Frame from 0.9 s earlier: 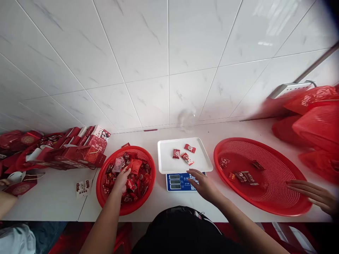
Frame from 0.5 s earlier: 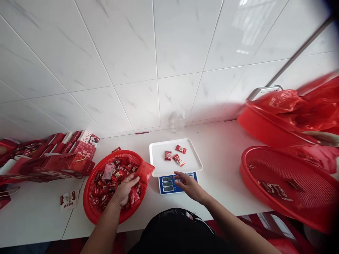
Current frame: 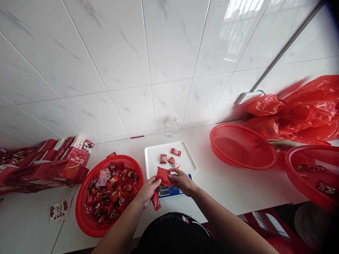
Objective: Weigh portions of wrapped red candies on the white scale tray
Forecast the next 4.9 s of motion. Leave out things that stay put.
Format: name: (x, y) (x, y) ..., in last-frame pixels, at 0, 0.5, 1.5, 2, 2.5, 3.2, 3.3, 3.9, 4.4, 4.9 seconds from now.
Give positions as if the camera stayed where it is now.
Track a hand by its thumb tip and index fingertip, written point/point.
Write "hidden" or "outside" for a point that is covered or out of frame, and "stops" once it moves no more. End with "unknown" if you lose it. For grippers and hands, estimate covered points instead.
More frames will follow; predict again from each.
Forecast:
large red candy pouch: (164, 176) (166, 165) (167, 162) (167, 162) (167, 162) (167, 162) (167, 162) (165, 160) (168, 164) (169, 165)
oblong red candy packet: (156, 201) (151, 209) (175, 186) (174, 188) (177, 188) (184, 186) (182, 184) (146, 203) stops
left hand: (162, 180)/(163, 180) (155, 188)/(155, 189) (131, 186)/(132, 181) (134, 185)/(133, 181) (134, 185)/(133, 184) (165, 155)/(165, 157) (169, 162)/(169, 164) (147, 193)/(145, 193) (150, 192)/(148, 191) (151, 195)/(148, 193)
right hand: (168, 174)/(168, 171) (169, 175)/(165, 167) (170, 188)/(172, 188) (169, 192)/(171, 190) (171, 194)/(172, 191) (180, 191)/(178, 180) (178, 190)/(179, 174) (163, 168)/(161, 158) (165, 168)/(165, 158) (165, 162)/(161, 153)

